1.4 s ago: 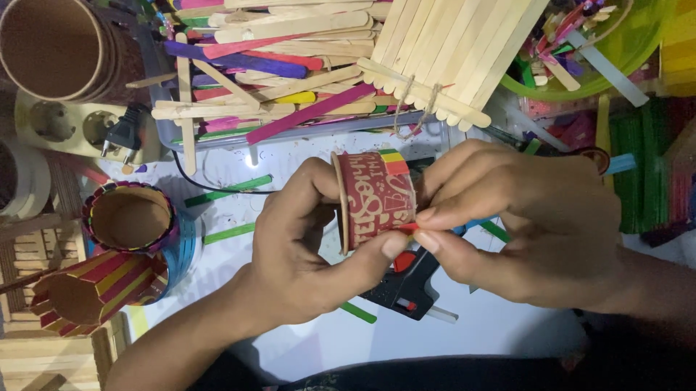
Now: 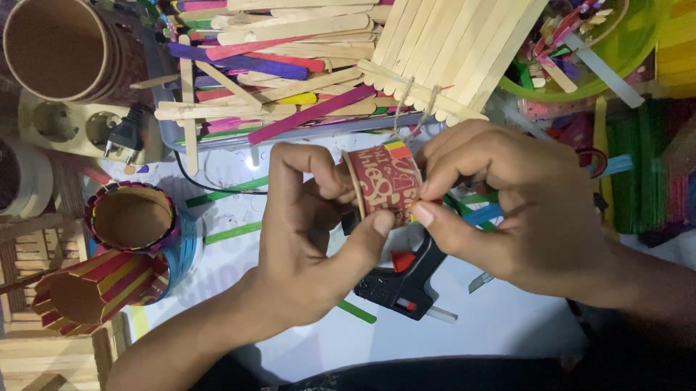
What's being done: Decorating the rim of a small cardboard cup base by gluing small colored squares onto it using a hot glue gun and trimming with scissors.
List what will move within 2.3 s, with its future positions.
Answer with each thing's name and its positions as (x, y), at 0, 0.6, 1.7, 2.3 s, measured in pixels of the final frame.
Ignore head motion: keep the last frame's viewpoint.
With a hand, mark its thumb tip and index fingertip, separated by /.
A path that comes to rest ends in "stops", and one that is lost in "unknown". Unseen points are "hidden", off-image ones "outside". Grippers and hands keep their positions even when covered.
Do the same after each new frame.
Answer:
small red printed cardboard cup: (383, 187) (383, 191) (348, 161) (348, 171)
short red craft stick piece: (426, 203) (426, 208) (386, 177) (371, 149)
left hand: (383, 217)/(333, 193) (389, 230)/(329, 211) (346, 191)/(277, 184) (332, 179)/(278, 151)
right hand: (418, 207)/(431, 193) (415, 214)/(430, 198) (473, 152)/(466, 167) (388, 227)/(404, 169)

